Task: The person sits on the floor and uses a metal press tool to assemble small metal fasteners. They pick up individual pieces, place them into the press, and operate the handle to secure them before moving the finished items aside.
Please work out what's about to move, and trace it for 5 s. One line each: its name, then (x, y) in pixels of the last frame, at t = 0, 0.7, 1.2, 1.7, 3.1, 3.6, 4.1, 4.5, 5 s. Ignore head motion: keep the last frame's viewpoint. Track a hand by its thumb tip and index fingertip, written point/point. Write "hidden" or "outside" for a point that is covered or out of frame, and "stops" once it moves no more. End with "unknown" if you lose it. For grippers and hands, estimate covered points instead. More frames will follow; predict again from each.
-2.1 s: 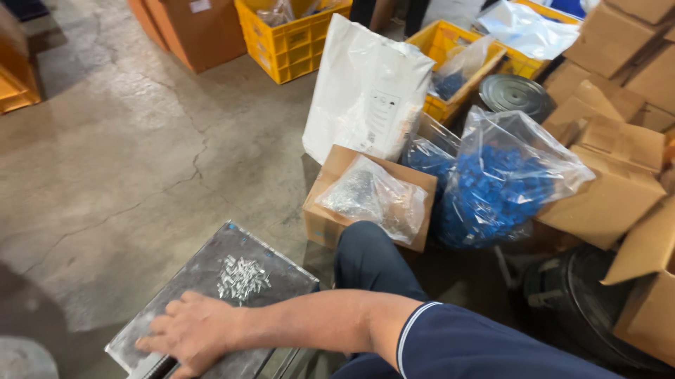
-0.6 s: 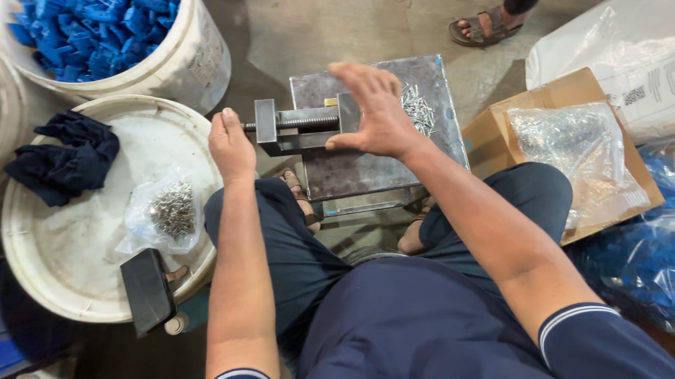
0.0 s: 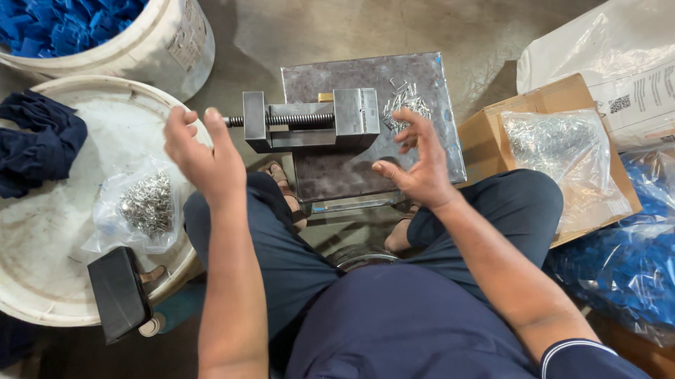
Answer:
handful of small metal pins: hidden hidden (366, 155) (364, 156) (358, 172) (356, 164) (233, 157) hidden hidden
left hand: (216, 114)/(201, 112) (325, 129)/(378, 144) (325, 128)/(379, 139) (330, 130)/(379, 142) (356, 164)/(365, 169) (344, 147)/(368, 160) (218, 148)/(241, 153) (117, 189)/(127, 193) (116, 171)/(128, 182)
right hand: (373, 168)/(401, 110) (365, 163)/(364, 84) (365, 184)/(364, 115) (399, 177)/(416, 129) (389, 145)/(391, 139) (380, 165)/(379, 159) (422, 142)/(424, 142) (412, 151)/(416, 148) (411, 153)/(415, 151)

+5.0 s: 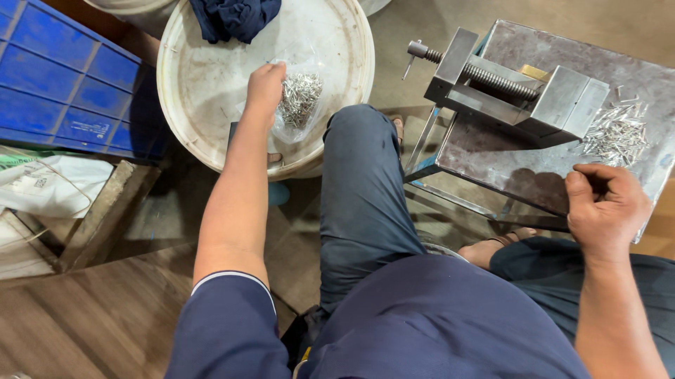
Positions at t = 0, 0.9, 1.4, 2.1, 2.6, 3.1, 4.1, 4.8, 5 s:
left hand: (292, 56)/(294, 71) (307, 97)/(307, 77) (322, 103)/(310, 84) (350, 86)/(354, 95) (540, 177)/(523, 180) (531, 175)/(517, 175) (536, 185)/(523, 182) (534, 177)/(529, 177) (530, 178)/(520, 182)
right hand: (575, 179)/(581, 179) (574, 174)/(583, 178) (577, 173)/(585, 176) (548, 209)/(554, 201) (578, 166)/(595, 134) (550, 191)/(571, 157) (558, 184)/(566, 178) (554, 175)/(549, 180) (539, 185)/(541, 177)

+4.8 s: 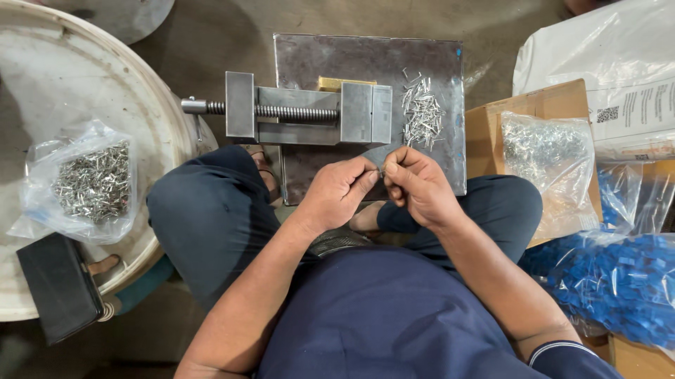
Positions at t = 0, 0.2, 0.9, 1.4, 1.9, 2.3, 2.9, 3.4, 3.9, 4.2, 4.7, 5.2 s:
small bent metal pin: (382, 172) (377, 178) (396, 163) (393, 164) (392, 162) (393, 139) (368, 106) (368, 113) stops
small bent metal pin: hidden hidden hidden hidden hidden hidden hidden hidden (400, 167) (392, 163) (385, 167) (371, 167)
left hand: (376, 178)/(374, 176) (374, 179)/(370, 183) (155, 92)/(170, 88) (196, 97)/(176, 72) (182, 110)/(185, 102) (184, 117)/(182, 105) (189, 131)/(172, 111) (188, 133)/(168, 111) (224, 156)/(206, 150) (373, 200)/(371, 175) (383, 175)/(376, 176) (370, 163)/(361, 175)
right hand: (392, 165)/(390, 169) (385, 178)/(384, 169) (409, 164)/(409, 158) (403, 164)/(404, 161) (402, 165)/(403, 160) (402, 142)/(404, 136) (374, 107)/(376, 100) (393, 118)/(388, 106) (408, 174)/(410, 166) (402, 170)/(403, 166) (391, 168)/(386, 170) (376, 174)/(378, 166)

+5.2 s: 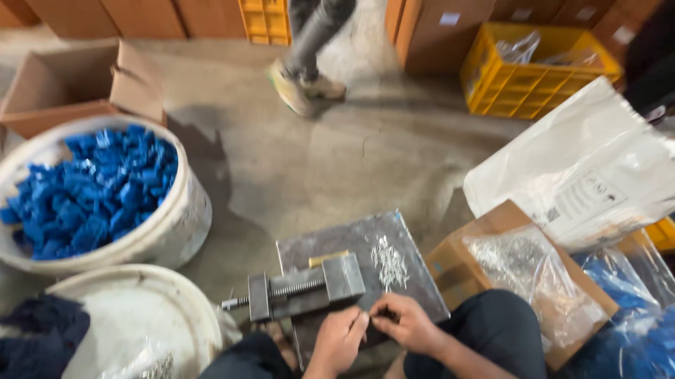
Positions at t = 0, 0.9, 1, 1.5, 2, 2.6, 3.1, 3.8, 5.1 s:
small bent metal pin: (369, 318) (358, 273) (349, 272) (347, 276) (347, 276) hidden hidden hidden hidden
small bent metal pin: hidden hidden hidden hidden (387, 306) (352, 322) (344, 324) (348, 324) (347, 274)
left hand: (366, 314)/(363, 327) (369, 321)/(365, 323) (369, 322)/(365, 324) (368, 324)/(364, 320) (369, 328)/(364, 320) (362, 319)/(360, 316) (356, 314)/(354, 317) (356, 318)/(356, 319) (366, 327)/(363, 326)
right hand: (376, 323)/(375, 316) (363, 272)/(364, 268) (353, 272)/(352, 266) (386, 291)/(384, 284) (392, 313)/(393, 310) (361, 323)/(359, 321) (355, 329)/(354, 324) (359, 326)/(358, 322) (348, 274)/(350, 269)

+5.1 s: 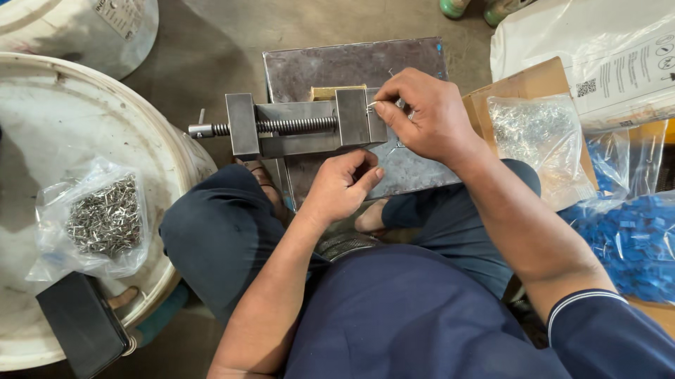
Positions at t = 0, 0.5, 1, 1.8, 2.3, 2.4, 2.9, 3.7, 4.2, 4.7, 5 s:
small bent metal pin: hidden hidden (404, 150) (368, 168) (372, 159) (379, 155) (372, 103) (369, 102) stops
left hand: (381, 173)/(375, 170) (381, 172)/(376, 168) (380, 174)/(376, 168) (370, 167)/(368, 165) (370, 162)/(371, 160) (372, 166)/(372, 157) (380, 171)/(377, 163) stops
right hand: (378, 104)/(383, 98) (378, 108)/(376, 99) (409, 156)/(410, 147) (371, 170)/(369, 171) (376, 165)/(378, 157) (384, 159)/(390, 149) (379, 103)/(382, 97) (379, 103)/(378, 97) (390, 108)/(385, 99) (406, 156)/(407, 149) (402, 157)/(402, 153)

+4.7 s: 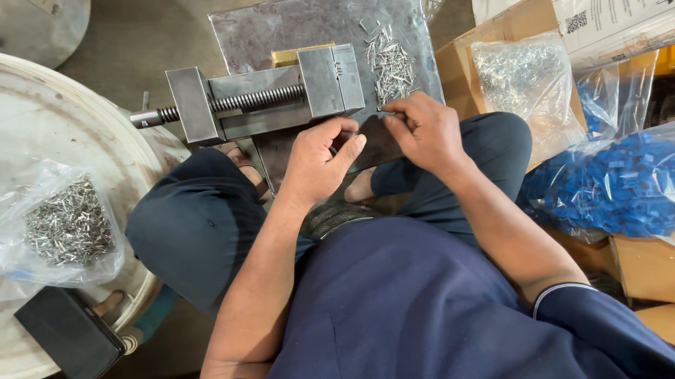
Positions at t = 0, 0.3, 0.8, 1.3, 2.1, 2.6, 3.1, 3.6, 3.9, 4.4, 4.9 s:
small bent metal pin: hidden (378, 113) (376, 111) (376, 128) (361, 75) (344, 60) (339, 63) stops
small bent metal pin: hidden hidden hidden hidden hidden hidden hidden hidden (376, 114) (391, 110) (368, 131)
right hand: (389, 117)/(389, 110) (385, 119)/(384, 114) (384, 116)/(385, 108) (385, 121)/(385, 119) (378, 76)/(376, 76) (356, 49)/(359, 59) (368, 56)/(366, 47) (389, 107)/(389, 91) (382, 119)/(384, 113) (399, 104)/(396, 106) (379, 121)/(374, 124)

